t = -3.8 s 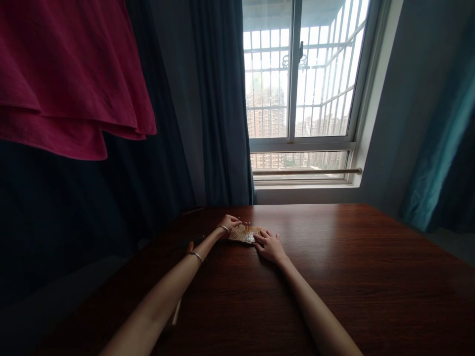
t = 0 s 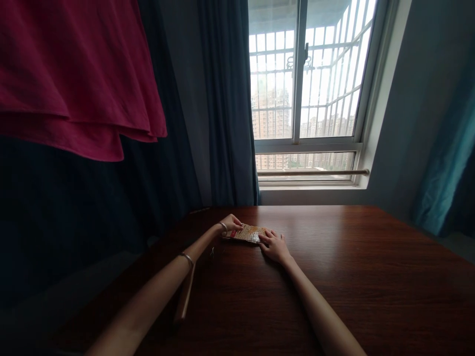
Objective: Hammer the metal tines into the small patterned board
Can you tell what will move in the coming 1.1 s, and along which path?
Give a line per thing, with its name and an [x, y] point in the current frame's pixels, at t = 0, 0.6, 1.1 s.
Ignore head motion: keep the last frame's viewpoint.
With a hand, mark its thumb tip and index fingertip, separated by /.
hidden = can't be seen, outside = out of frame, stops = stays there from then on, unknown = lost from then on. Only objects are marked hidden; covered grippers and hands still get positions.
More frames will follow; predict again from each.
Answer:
left hand: [245, 231]/[243, 230] [217, 258]/[211, 253] [220, 258]/[213, 254]

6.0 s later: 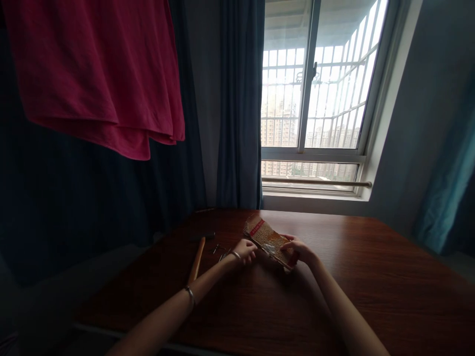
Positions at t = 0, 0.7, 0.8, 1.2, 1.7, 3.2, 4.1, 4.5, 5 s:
small patterned board: [271, 243] [305, 267] [304, 267] [301, 266] [300, 268] [300, 265] [294, 271] [295, 265] [290, 259]
left hand: [258, 246]/[257, 249] [291, 284]/[296, 244] [291, 282]/[298, 245] [288, 281]/[297, 248] [291, 283]/[296, 255] [285, 262]/[292, 264] [291, 262]/[292, 259] [297, 283]/[289, 261] [284, 273]/[283, 259]
right hand: [282, 248]/[276, 236] [325, 268]/[311, 256] [324, 269]/[310, 257] [313, 278]/[304, 256] [315, 287]/[306, 265] [311, 277]/[304, 272] [303, 264]/[298, 261] [302, 264]/[303, 260] [299, 263]/[301, 255]

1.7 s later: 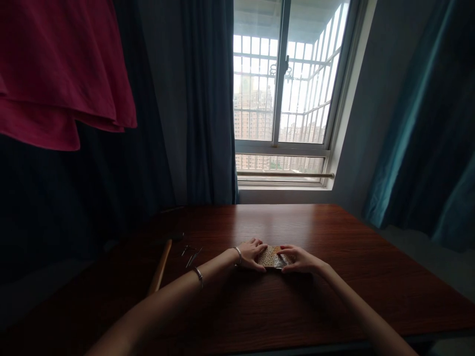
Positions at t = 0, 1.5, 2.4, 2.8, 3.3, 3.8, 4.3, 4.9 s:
small patterned board: [272, 258] [272, 257] [267, 263] [268, 257] [263, 253] [260, 255] [266, 254] [266, 254]
left hand: [263, 274]/[269, 246] [259, 255]/[266, 255] [265, 254]/[265, 251] [269, 273]/[262, 254] [257, 265]/[256, 252] [235, 247]/[238, 244] [191, 255]/[189, 256] [192, 258]/[191, 258]
right hand: [285, 274]/[277, 255] [281, 266]/[276, 262] [275, 255]/[271, 252] [274, 255]/[275, 250] [271, 254]/[273, 246] [278, 259]/[275, 258] [277, 270]/[275, 274] [276, 270]/[275, 274]

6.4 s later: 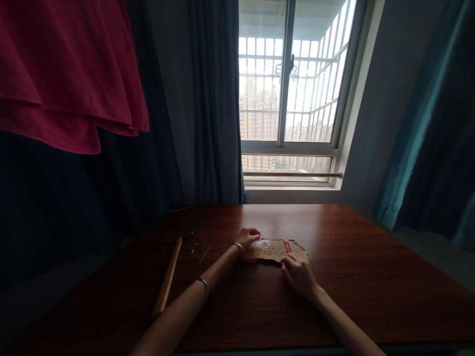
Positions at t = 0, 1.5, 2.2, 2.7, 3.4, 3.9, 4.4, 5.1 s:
wooden-handled hammer: [169, 271] [169, 271] [169, 266] [183, 248] [271, 233] [279, 242] [275, 241] [273, 243]
right hand: [286, 263]/[283, 267] [236, 253]/[231, 249] [154, 279]/[175, 263] [182, 257]/[187, 260] [278, 235]/[277, 243] [283, 254]/[289, 255] [281, 243]/[281, 249] [277, 244]/[280, 251]

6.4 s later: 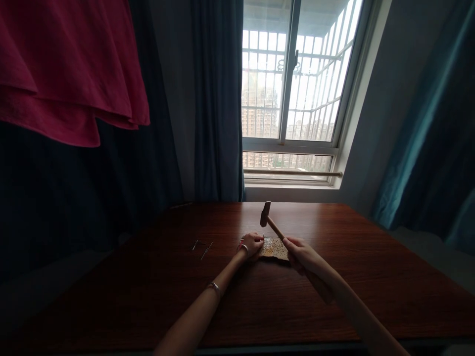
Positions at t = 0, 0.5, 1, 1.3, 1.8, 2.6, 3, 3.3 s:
right hand: [281, 241]/[284, 249] [283, 240]/[285, 248] [285, 243]/[284, 249] [287, 243]/[289, 251] [285, 243]/[282, 236] [286, 241]/[282, 230] stops

